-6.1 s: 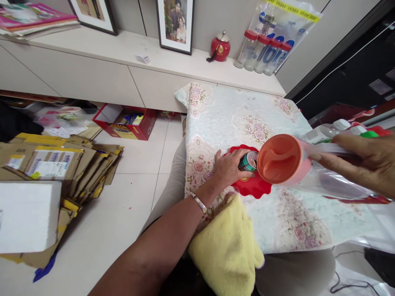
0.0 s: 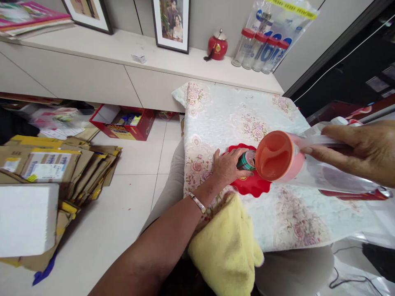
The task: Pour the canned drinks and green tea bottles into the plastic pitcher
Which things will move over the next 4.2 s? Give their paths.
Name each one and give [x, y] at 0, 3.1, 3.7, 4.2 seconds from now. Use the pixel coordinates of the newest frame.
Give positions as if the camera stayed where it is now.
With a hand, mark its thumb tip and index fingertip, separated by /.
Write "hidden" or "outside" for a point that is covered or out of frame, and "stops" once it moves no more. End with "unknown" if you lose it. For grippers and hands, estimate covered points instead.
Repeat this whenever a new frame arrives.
clear plastic pitcher with orange lid: [309, 164] hidden [311, 162] [335, 167]

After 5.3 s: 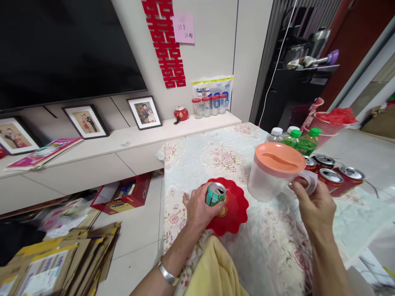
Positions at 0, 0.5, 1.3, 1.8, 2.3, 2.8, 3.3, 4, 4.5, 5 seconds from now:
green drink can: [215, 196] [215, 195] [213, 199] [214, 199] [213, 200] [213, 202] [215, 202] [217, 200] [213, 204] [214, 201]
yellow cloth: [215, 271] [215, 271] [215, 270] [219, 291] [235, 252] [241, 251] [242, 252] [251, 243] [244, 242] [242, 245]
left hand: [219, 203]/[213, 185] [219, 201]/[213, 186] [219, 208]/[213, 189] [220, 209]/[212, 189] [218, 207]/[214, 191] [219, 208]/[213, 191] stops
right hand: [293, 183]/[300, 178] [295, 186]/[304, 175] [199, 291]/[194, 286] [239, 282]/[243, 294] [215, 193]/[212, 188] [213, 202]/[220, 194] [222, 202]/[222, 196] [238, 201]/[234, 197] [227, 205]/[216, 208] [223, 207]/[223, 210]

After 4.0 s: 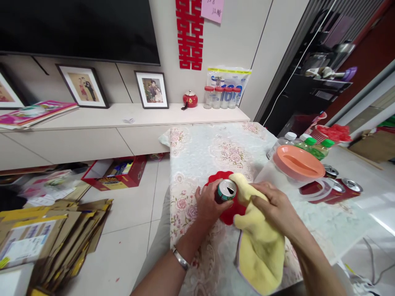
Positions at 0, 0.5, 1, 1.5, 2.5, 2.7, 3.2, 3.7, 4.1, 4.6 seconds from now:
green drink can: [225, 192] [220, 195] [221, 192] [224, 191] [225, 192] [221, 193] [223, 193] [225, 192] [232, 193] [251, 218]
yellow cloth: [258, 234] [251, 233] [247, 235] [252, 233] [255, 233] [248, 233] [248, 231] [247, 230] [247, 229] [260, 250]
left hand: [229, 202]/[222, 181] [227, 202]/[221, 183] [228, 201]/[222, 181] [228, 200]/[222, 181] [229, 201]/[223, 181] [226, 200]/[222, 182] [227, 200]/[223, 181] [231, 201]/[224, 182] [238, 203]/[230, 178] [255, 232]/[250, 196]
right hand: [254, 196]/[245, 192] [239, 198]/[227, 199] [235, 199]/[233, 202] [240, 189]/[236, 186] [247, 190]/[241, 192] [234, 192]/[227, 189] [233, 193]/[230, 188] [248, 194]/[244, 188] [252, 211]/[250, 196] [282, 211]/[261, 195]

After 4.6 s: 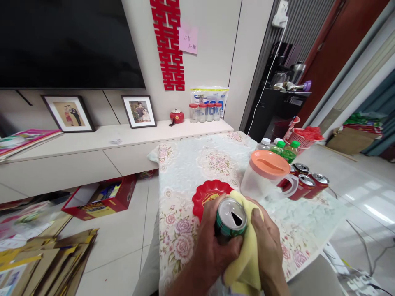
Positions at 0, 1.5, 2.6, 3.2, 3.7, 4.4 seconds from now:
green drink can: [230, 220] [218, 231] [219, 233] [216, 230] [221, 235] [222, 231]
yellow cloth: [244, 251] [229, 281] [228, 271] [225, 279] [234, 271] [229, 272]
left hand: [235, 233]/[227, 199] [231, 246]/[212, 206] [221, 247]/[211, 212] [226, 243]/[214, 212] [222, 253]/[220, 213] [222, 243]/[217, 211]
right hand: [253, 208]/[239, 198] [236, 225]/[222, 223] [239, 221]/[226, 211] [232, 227]/[224, 216] [242, 234]/[235, 214] [242, 229]/[233, 215]

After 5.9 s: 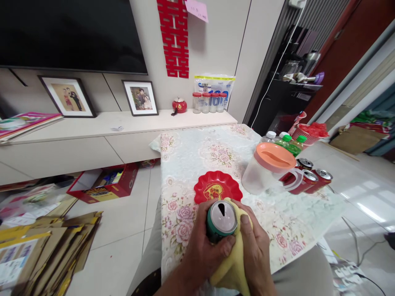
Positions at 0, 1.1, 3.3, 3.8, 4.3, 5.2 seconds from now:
green drink can: [220, 222] [221, 229] [225, 232] [226, 233] [225, 233] [233, 235]
yellow cloth: [233, 259] [233, 265] [236, 281] [236, 283] [236, 280] [236, 274]
left hand: [232, 238]/[221, 207] [238, 250]/[222, 214] [241, 247]/[224, 217] [244, 251]/[228, 219] [242, 250]/[226, 217] [239, 259]/[232, 209]
right hand: [242, 213]/[230, 204] [239, 213]/[224, 209] [231, 232]/[214, 229] [226, 248]/[226, 255] unknown

